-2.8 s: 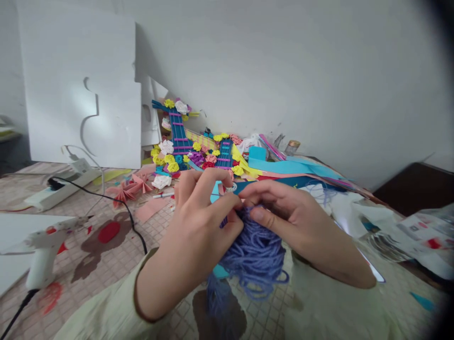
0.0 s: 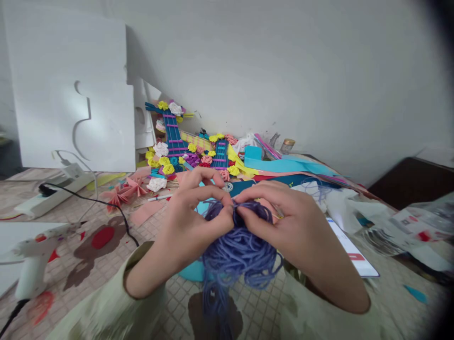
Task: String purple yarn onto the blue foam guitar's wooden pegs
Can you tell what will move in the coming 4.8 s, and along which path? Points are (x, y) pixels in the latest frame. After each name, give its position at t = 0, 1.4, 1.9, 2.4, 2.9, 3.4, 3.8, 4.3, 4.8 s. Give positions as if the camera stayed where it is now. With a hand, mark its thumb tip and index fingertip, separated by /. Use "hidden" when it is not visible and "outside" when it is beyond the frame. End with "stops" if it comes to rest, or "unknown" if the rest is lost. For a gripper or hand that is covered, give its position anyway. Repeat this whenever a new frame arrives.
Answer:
purple yarn bundle: (239, 246) (232, 242) (230, 227) (232, 227) (235, 246) (231, 259) (233, 263) (239, 265) (237, 264)
left hand: (227, 205)/(233, 211) (220, 201)/(224, 208) (221, 198)/(230, 199) (220, 198)/(230, 201) (218, 208)/(232, 198) (216, 210)/(225, 207) (217, 209)/(226, 208) (222, 212)/(224, 217) (228, 210)/(227, 217)
right hand: (242, 208)/(237, 209) (234, 202)/(233, 209) (243, 200)/(242, 200) (243, 196)/(238, 191) (243, 205)/(241, 198) (247, 219)/(241, 213) (245, 220)/(240, 205) (249, 212)/(242, 203) (250, 210)/(250, 207)

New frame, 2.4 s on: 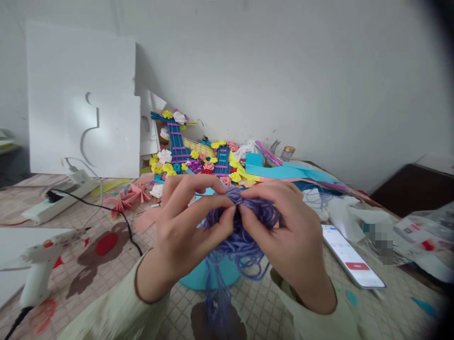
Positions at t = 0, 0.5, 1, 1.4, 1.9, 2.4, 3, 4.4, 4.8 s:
purple yarn bundle: (238, 234) (241, 253) (238, 265) (240, 269) (246, 271) (244, 270) (230, 263) (232, 266) (241, 275)
left hand: (226, 206)/(235, 210) (225, 216)/(238, 207) (223, 218)/(232, 216) (224, 217)/(233, 216) (228, 220)/(231, 225) (234, 218)/(233, 225) (227, 208)/(225, 214) (230, 217)/(227, 218) (240, 225)/(236, 215)
right hand: (248, 205)/(243, 200) (248, 213)/(246, 207) (252, 227)/(246, 222) (250, 228)/(246, 213) (254, 220)/(247, 211) (255, 219)/(255, 216) (244, 222)/(244, 224) (243, 232)/(242, 212) (251, 225)/(246, 210)

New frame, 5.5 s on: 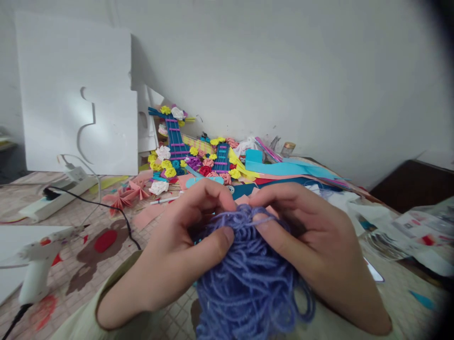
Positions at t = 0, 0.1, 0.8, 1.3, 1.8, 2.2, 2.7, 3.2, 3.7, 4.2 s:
purple yarn bundle: (245, 274) (244, 274) (246, 257) (244, 245) (243, 245) (235, 263) (238, 258) (237, 248) (246, 255) (243, 242)
left hand: (235, 226)/(235, 215) (235, 223)/(235, 212) (227, 225)/(234, 232) (228, 212)/(233, 215) (226, 217)/(237, 219) (230, 226)/(232, 233) (231, 235)/(229, 242) (236, 226)/(231, 237) (239, 243)/(231, 252) (236, 222)/(235, 221)
right hand: (258, 219)/(251, 206) (259, 219)/(254, 209) (259, 218)/(256, 209) (257, 218)/(256, 207) (253, 219)/(251, 208) (254, 224)/(249, 213) (259, 219)/(253, 209) (254, 219)/(251, 214) (267, 213)/(269, 199) (260, 217)/(263, 200)

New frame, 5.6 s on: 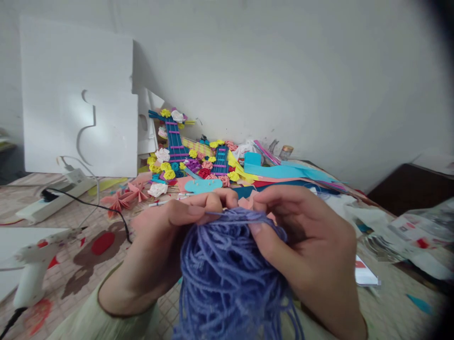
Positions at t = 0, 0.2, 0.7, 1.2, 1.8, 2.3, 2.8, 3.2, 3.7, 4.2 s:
purple yarn bundle: (231, 274) (232, 276) (236, 275) (231, 266) (243, 264) (231, 266) (246, 254) (256, 291) outside outside
left hand: (203, 206)/(204, 233) (207, 202)/(196, 228) (194, 216)/(179, 226) (193, 194)/(187, 222) (206, 198)/(208, 208) (144, 173)/(139, 184) (173, 199)/(197, 227) (88, 175)/(110, 198) (233, 227)/(251, 255) (229, 303)/(231, 260)
right hand: (256, 225)/(254, 204) (256, 226)/(254, 205) (256, 225)/(256, 209) (258, 221)/(252, 204) (260, 216)/(254, 199) (253, 221)/(243, 209) (265, 214)/(256, 198) (280, 251)/(271, 231) (245, 314)/(234, 276) (229, 293)/(227, 308)

